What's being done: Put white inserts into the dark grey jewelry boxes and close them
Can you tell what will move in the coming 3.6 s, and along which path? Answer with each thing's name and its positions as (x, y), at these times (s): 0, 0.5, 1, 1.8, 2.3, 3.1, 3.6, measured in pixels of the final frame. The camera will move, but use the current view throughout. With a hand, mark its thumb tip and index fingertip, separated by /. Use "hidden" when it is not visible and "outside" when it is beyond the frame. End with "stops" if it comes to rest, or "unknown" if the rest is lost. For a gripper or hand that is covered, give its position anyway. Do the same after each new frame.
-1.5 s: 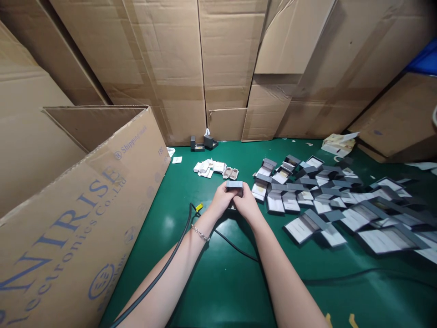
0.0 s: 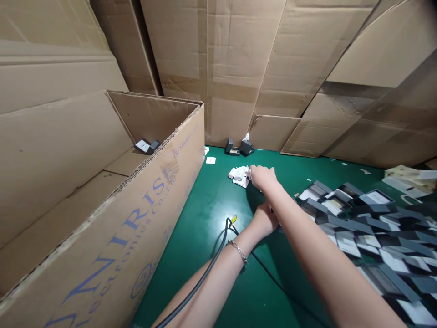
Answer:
dark grey jewelry box: hidden (279, 208) (283, 209) (282, 213) (287, 215) (286, 214) (275, 204)
flat white insert card: (249, 173) (287, 168) (294, 202) (294, 205) (292, 212) (282, 215) (275, 207)
right hand: (256, 175)/(251, 173) (295, 172)/(288, 162) (300, 206)/(301, 194) (303, 207)/(301, 205) (304, 210)/(293, 200) (287, 215)/(275, 212) (274, 223)/(269, 209)

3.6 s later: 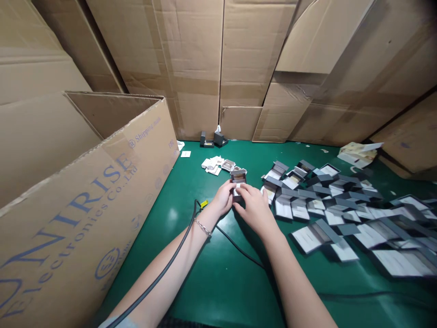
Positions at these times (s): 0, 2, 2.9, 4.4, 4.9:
white padded insert: hidden (231, 172) (247, 182) (283, 178) (249, 178)
right hand: (237, 202)/(234, 191) (228, 178)/(234, 160) (244, 185)/(258, 171) (278, 178)/(286, 178) (244, 184)/(253, 178)

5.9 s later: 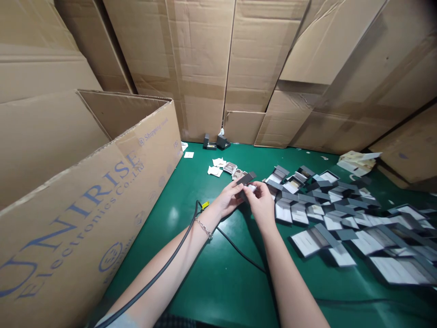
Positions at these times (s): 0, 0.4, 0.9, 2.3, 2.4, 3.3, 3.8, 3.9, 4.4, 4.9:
white padded insert: (251, 188) (249, 190) hidden (244, 186) (244, 186) (242, 184) (240, 182) (240, 182) (238, 183) hidden
left hand: (244, 185)/(247, 178) (245, 186)/(247, 179) (244, 186)/(239, 176) (242, 184)/(231, 176) (241, 184)/(233, 174) (239, 181)/(240, 175) (236, 179)/(240, 180) (236, 179)/(239, 180) (233, 179)/(241, 181) (238, 180)/(242, 180)
right hand: (245, 187)/(249, 186) (246, 188)/(245, 187) (246, 188)/(246, 195) (244, 194)/(242, 183) (243, 194)/(243, 181) (242, 193)/(240, 181) (244, 193)/(239, 186) (243, 193)/(239, 184) (246, 198)/(237, 186) (243, 195)/(237, 183)

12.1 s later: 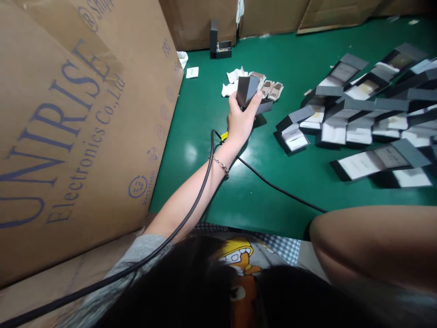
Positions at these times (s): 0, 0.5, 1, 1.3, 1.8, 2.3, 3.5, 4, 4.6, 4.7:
dark grey jewelry box: (251, 97) (243, 95) (218, 100) (192, 104) (219, 101) (229, 99) (243, 106) (240, 105) stops
flat white insert card: (229, 89) (229, 89) (229, 89) (225, 87) (236, 97) (247, 107) (243, 103) (238, 101) (235, 100) (234, 100)
left hand: (255, 91)/(245, 89) (240, 86)/(238, 87) (213, 90)/(206, 94) (182, 96)/(185, 98) (209, 91)/(217, 95) (214, 89)/(234, 91) (230, 83)/(252, 92) (227, 86)/(247, 93) (219, 90)/(240, 98) (220, 89)/(240, 100)

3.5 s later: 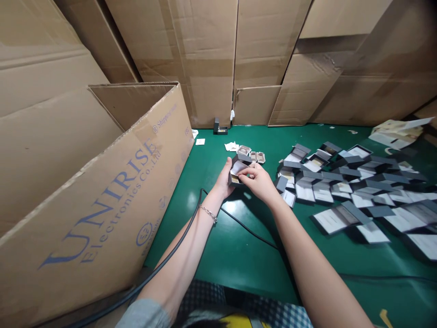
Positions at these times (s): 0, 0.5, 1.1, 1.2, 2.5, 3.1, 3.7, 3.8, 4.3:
left hand: (229, 155)/(244, 161) (226, 156)/(241, 161) (221, 158)/(235, 163) (222, 157)/(236, 164) (226, 157)/(238, 161) (227, 157)/(236, 160) (229, 158)/(236, 160) (236, 158)/(242, 161) unknown
right hand: (240, 176)/(236, 176) (238, 175)/(233, 180) (230, 183)/(231, 178) (231, 183)/(230, 179) (234, 185)/(229, 178) (232, 185)/(229, 174) (242, 171)/(236, 167) stops

